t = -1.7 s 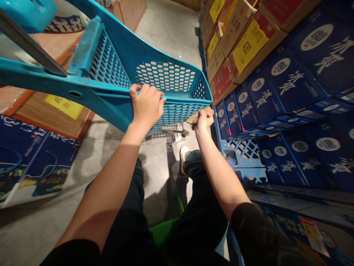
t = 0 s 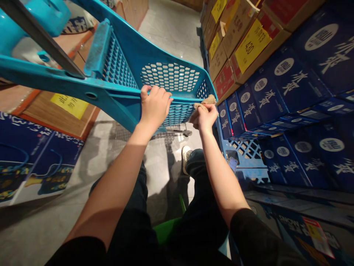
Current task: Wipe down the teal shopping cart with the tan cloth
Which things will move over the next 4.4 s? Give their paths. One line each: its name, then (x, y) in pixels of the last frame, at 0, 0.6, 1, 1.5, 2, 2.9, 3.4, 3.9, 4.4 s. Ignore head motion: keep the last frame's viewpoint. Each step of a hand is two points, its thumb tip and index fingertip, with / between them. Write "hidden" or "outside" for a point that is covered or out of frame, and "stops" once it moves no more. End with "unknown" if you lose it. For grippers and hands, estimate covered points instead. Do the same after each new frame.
tan cloth: (202, 108) (183, 116) (192, 115) (203, 115) (179, 123) (193, 119) (201, 116) (188, 119) (181, 126)
right hand: (199, 107)/(203, 108) (180, 115)/(183, 114) (190, 111)/(194, 111) (204, 111)/(207, 111) (176, 118)/(179, 118) unknown

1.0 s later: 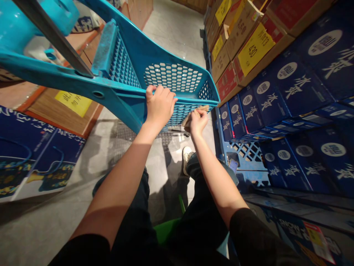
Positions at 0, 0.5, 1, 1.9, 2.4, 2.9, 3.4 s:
tan cloth: (194, 116) (205, 116) (180, 124) (194, 119) (203, 117) (191, 120) (183, 126)
left hand: (177, 98)/(178, 97) (178, 99)/(177, 97) (176, 99)/(178, 98) (175, 99)/(176, 100) (171, 101)/(173, 102) stops
right hand: (192, 112)/(196, 112) (205, 112)/(208, 112) (178, 119)/(181, 119) unknown

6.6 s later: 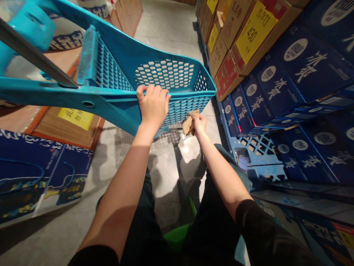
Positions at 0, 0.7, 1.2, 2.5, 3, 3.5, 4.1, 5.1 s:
teal shopping cart: (132, 78) (132, 77) (132, 79) (127, 79) (128, 80) (127, 79) (125, 75) (124, 76)
tan cloth: hidden (170, 132) (223, 82) (185, 93) (189, 95) (172, 110) (167, 127) (181, 118)
left hand: (169, 96)/(171, 95) (169, 96)/(171, 96) (167, 98)/(172, 96) (152, 101)/(150, 97) (143, 96)/(148, 96) (148, 97)/(149, 91) (143, 93)/(146, 94) (148, 91)/(149, 89)

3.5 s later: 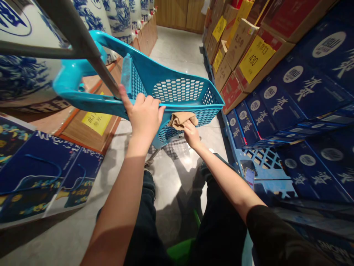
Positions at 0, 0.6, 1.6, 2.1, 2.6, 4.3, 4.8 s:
teal shopping cart: (152, 94) (152, 91) (150, 92) (151, 89) stops
tan cloth: (183, 120) (176, 135) (190, 128) (186, 120) (192, 116) (168, 152) (179, 123)
left hand: (167, 109)/(168, 104) (164, 105)/(165, 106) (168, 104)/(167, 102) (166, 100)/(167, 99) (172, 102)/(174, 98) (166, 105)/(169, 94) (165, 103)/(169, 95)
right hand: (182, 128)/(173, 126) (179, 141)/(172, 140) (192, 125)/(190, 121) (183, 131)/(178, 122) (185, 118)/(184, 110) (170, 142)/(164, 139) (175, 127)/(176, 117)

